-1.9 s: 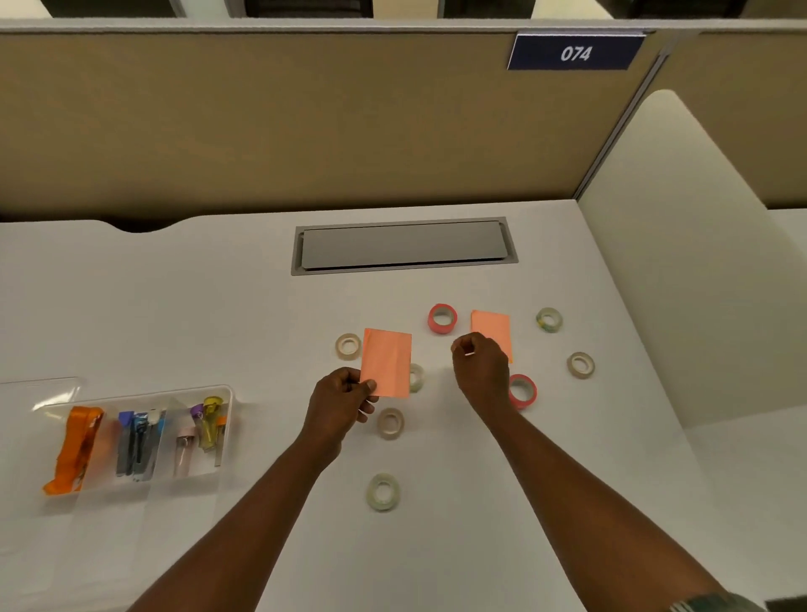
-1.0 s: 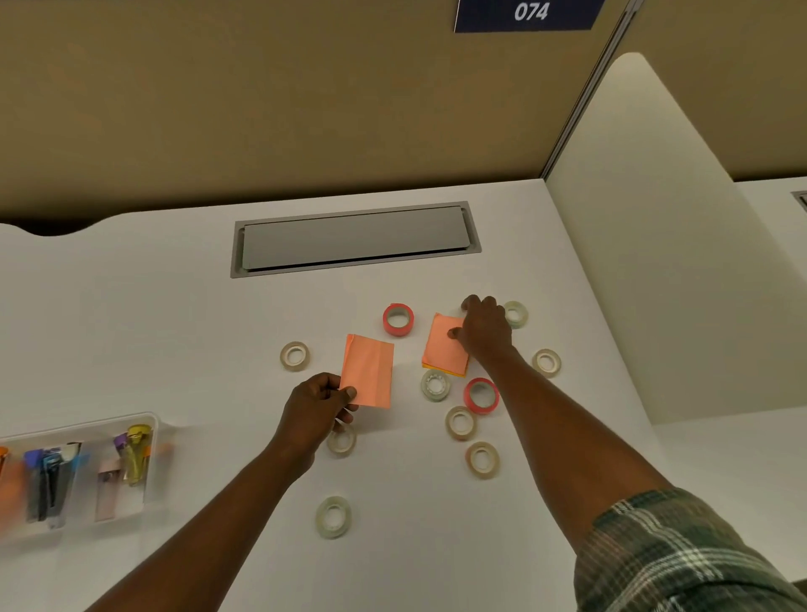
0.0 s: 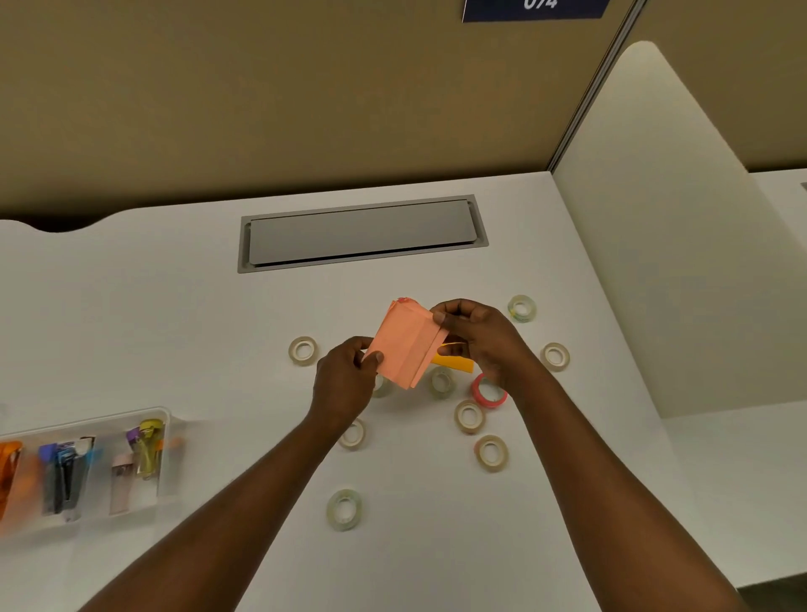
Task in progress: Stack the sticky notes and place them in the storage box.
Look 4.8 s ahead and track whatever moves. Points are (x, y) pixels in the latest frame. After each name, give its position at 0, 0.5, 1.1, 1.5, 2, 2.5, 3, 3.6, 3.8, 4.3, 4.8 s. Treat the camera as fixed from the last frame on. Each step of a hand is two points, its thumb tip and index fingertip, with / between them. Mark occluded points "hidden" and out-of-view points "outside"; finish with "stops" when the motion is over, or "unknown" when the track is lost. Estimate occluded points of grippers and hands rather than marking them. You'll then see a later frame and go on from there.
salmon sticky note stack: (405, 343) (402, 352) (381, 360) (380, 362) (340, 368) (244, 446) (246, 470) (104, 555) (100, 577) (125, 574) (118, 584)
yellow-orange sticky note pad: (454, 361) (454, 361) (452, 338) (450, 339) (374, 339) (234, 425) (241, 443) hidden hidden hidden hidden
left hand: (375, 350)/(375, 343) (375, 349)/(381, 349) (357, 360)/(360, 363) (354, 362)/(357, 362) (314, 373)/(316, 374) (212, 455)/(225, 439) (211, 481)/(227, 476) (60, 563)/(74, 547) (59, 580)/(69, 565) (107, 567)/(96, 553) (204, 521)/(187, 507)
right hand: (437, 316)/(430, 316) (435, 314)/(426, 313) (454, 349)/(482, 316) (457, 338)/(470, 316) (373, 349)/(362, 359) (280, 434)/(257, 433) (284, 454)/(272, 452) (145, 546)/(142, 502) (145, 563)/(146, 509) (142, 566)/(146, 507) (211, 551)/(215, 496)

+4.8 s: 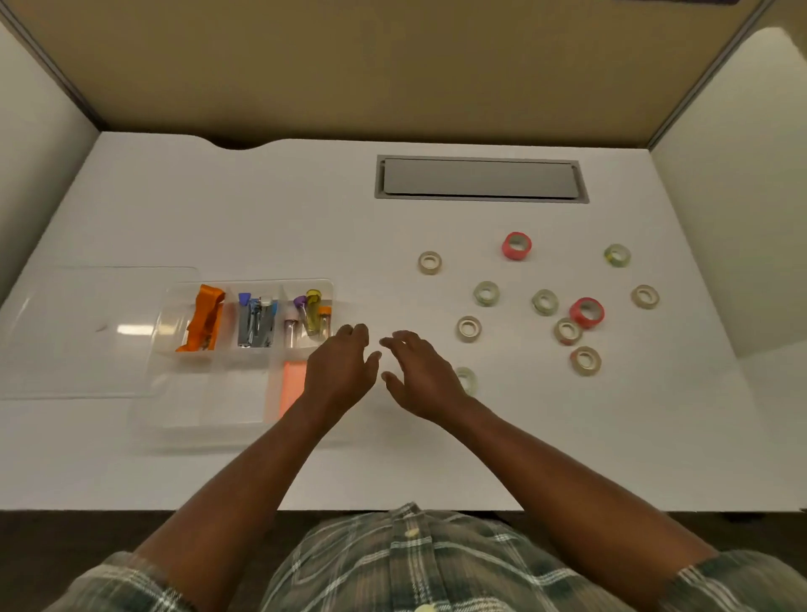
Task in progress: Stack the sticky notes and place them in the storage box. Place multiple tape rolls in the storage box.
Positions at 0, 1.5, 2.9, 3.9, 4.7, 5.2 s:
pale green clear tape roll: (467, 380) (499, 348) (272, 370) hidden (260, 388) (260, 388)
beige tape roll: (585, 361) (586, 338) (310, 346) hidden (271, 371) (271, 371)
beige tape roll: (567, 331) (567, 331) (567, 331) (567, 331) (563, 312) (529, 322)
left hand: (379, 353)/(365, 342) (504, 332)/(509, 341) (261, 355)/(282, 358) (314, 345)/(310, 322) (489, 339)/(487, 316) (473, 349)/(479, 335)
right hand: (386, 372)/(386, 337) (592, 356)/(596, 336) (298, 338)/(285, 330) (315, 338)/(306, 316) (549, 339)/(551, 311) (564, 339)/(556, 318)

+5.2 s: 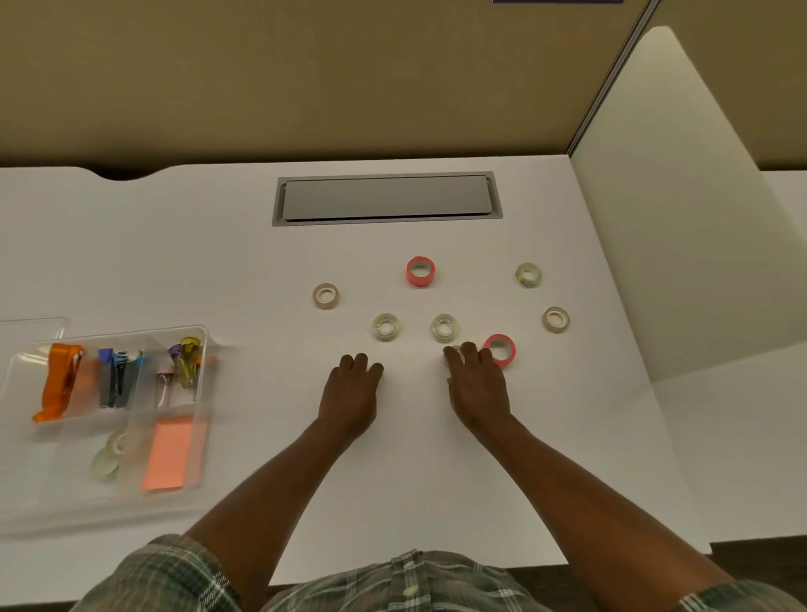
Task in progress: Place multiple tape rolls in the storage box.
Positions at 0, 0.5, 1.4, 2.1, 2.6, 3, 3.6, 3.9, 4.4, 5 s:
cream tape roll: hidden (319, 387) hidden (95, 471) (95, 471) (95, 471) (95, 471) (95, 471) hidden hidden
beige tape roll: (423, 359) (384, 374) hidden (112, 444) (112, 444) (112, 444) (112, 444) (112, 444) hidden hidden
clear tape roll: (386, 327) (386, 327) (386, 327) (386, 327) (385, 323) (389, 328) (362, 380) (286, 382) (77, 447) (81, 461)
clear tape roll: (444, 327) (444, 327) (444, 327) (444, 327) (442, 323) (441, 325) (392, 373) (322, 367) (91, 428) (90, 447)
left hand: (360, 394)/(370, 376) (320, 388)/(330, 388) (107, 469)/(83, 444) (241, 390)/(236, 362) (388, 363)/(385, 324) (392, 372)/(391, 332) (358, 393)/(357, 368) (290, 392)/(279, 365) (122, 449)/(75, 421) (115, 470)/(83, 433)
right hand: (459, 376)/(454, 351) (370, 380)/(368, 377) (94, 461)/(68, 433) (253, 393)/(251, 363) (419, 363)/(422, 333) (443, 363)/(438, 321) (385, 384)/(390, 356) (311, 356)/(299, 352) (78, 444)/(83, 407) (88, 463)/(79, 422)

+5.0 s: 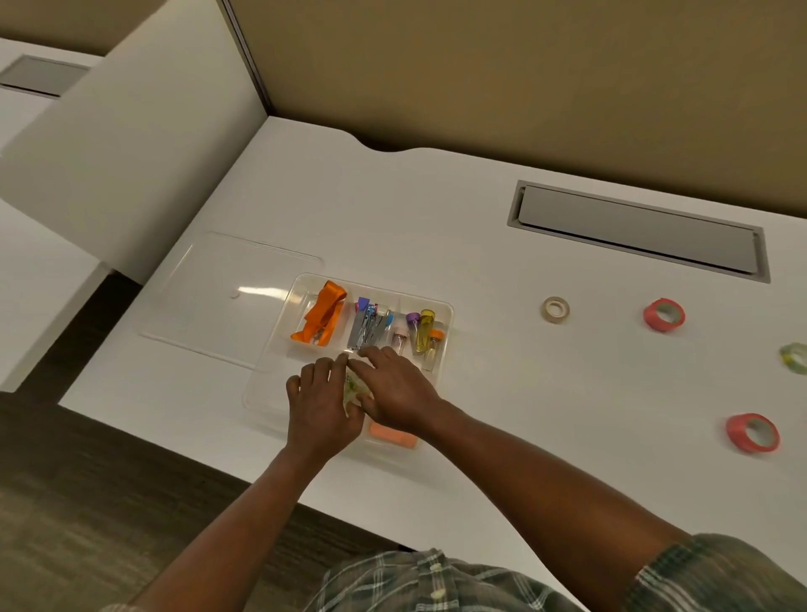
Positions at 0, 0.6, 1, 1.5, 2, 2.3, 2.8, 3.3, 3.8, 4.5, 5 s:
beige tape roll: (555, 309) (555, 309) (553, 306) (597, 344) (651, 390) (635, 386) (499, 361) (343, 388) (335, 397) hidden hidden
cream tape roll: outside outside outside (806, 413) (789, 405) (732, 380) (530, 365) (361, 371) hidden hidden (365, 375)
left hand: (360, 407)/(342, 366) (522, 373)/(517, 333) (563, 340)/(566, 299) (609, 365)/(607, 343) (672, 404)/(664, 374) (652, 384)/(650, 379) (503, 360)/(515, 360) (361, 398)/(343, 373) (347, 417)/(329, 393) (423, 395)/(414, 366) (631, 420)/(635, 392)
right hand: (353, 395)/(349, 356) (538, 366)/(540, 337) (680, 388)/(685, 364) (795, 406)/outside (798, 412)/outside (738, 377)/(742, 368) (537, 366)/(531, 348) (351, 387)/(357, 355) (337, 376)/(330, 358) (453, 375)/(453, 351) (687, 415)/(691, 396)

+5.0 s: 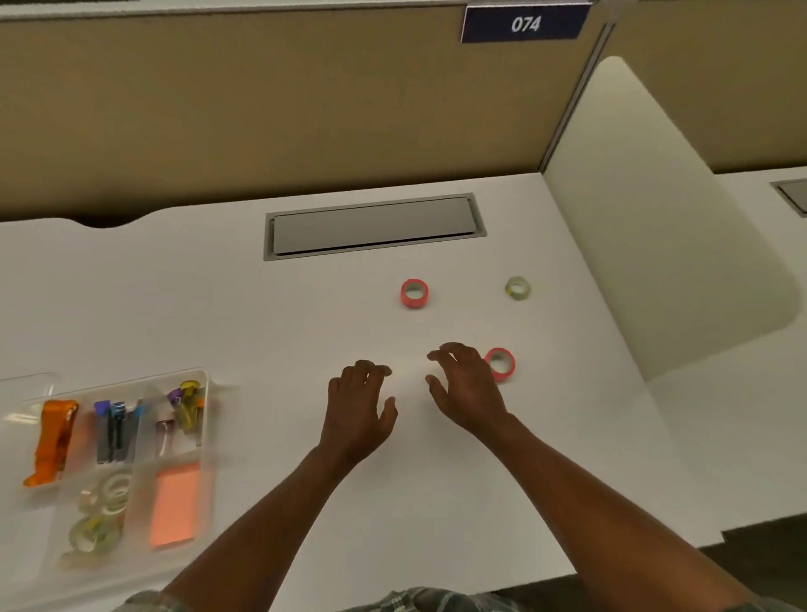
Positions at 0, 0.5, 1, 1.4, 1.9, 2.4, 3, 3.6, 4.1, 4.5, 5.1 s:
clear tape roll with yellow-green label: (518, 288) (518, 288) (517, 301) (516, 311) (526, 345) (424, 362) (217, 407) (63, 513) (107, 536) stops
red tape roll: (501, 363) (501, 363) (501, 363) (501, 363) (483, 378) (372, 399) (176, 462) outside (16, 532) (50, 520) (48, 523)
left hand: (389, 405)/(386, 379) (467, 387)/(463, 358) (465, 387)/(460, 348) (476, 386)/(479, 339) (478, 391)/(476, 377) (382, 397)/(366, 418) (176, 457)/(167, 484) (18, 535)/outside (38, 536)/(7, 528) (52, 539)/(40, 527) (242, 446)/(231, 415)
right hand: (433, 379)/(435, 360) (514, 329)/(521, 304) (518, 306)/(513, 274) (511, 314)/(517, 299) (520, 346)/(526, 338) (426, 359)/(421, 351) (217, 404)/(208, 396) (52, 538)/(56, 493) (107, 562)/(91, 526) (104, 551)/(94, 524) (253, 421)/(257, 407)

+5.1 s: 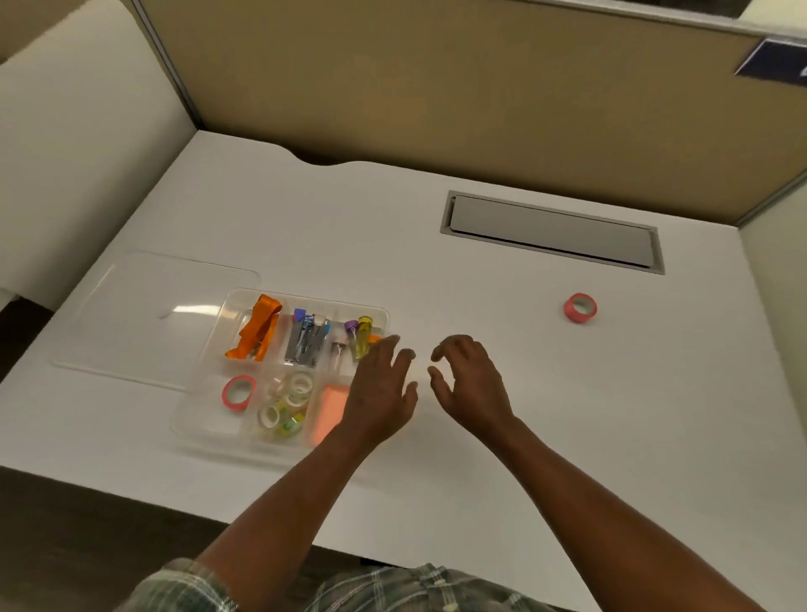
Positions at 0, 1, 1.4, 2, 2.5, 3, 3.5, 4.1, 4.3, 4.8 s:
red tape roll: (580, 308) (584, 303) (559, 358) (468, 399) (311, 369) (231, 395) (417, 386) stops
clear plastic storage box: (290, 374) (290, 374) (290, 374) (290, 374) (290, 374) (299, 375) (317, 374) (445, 366) (464, 364) (464, 362)
left hand: (417, 390)/(413, 360) (475, 412)/(473, 371) (475, 416)/(473, 374) (478, 431)/(454, 377) (334, 377)/(308, 347) (244, 411)/(233, 374) (246, 378)/(216, 369) (385, 372)/(354, 360) (405, 368)/(375, 357) (350, 355)/(326, 343)
right hand: (441, 372)/(446, 361) (573, 335)/(577, 307) (561, 377)/(558, 363) (460, 406)/(473, 406) (372, 363)/(387, 359) (367, 378)/(384, 362) (390, 377)/(397, 359) (524, 367)/(524, 350) (540, 368)/(540, 351) (480, 362)/(503, 327)

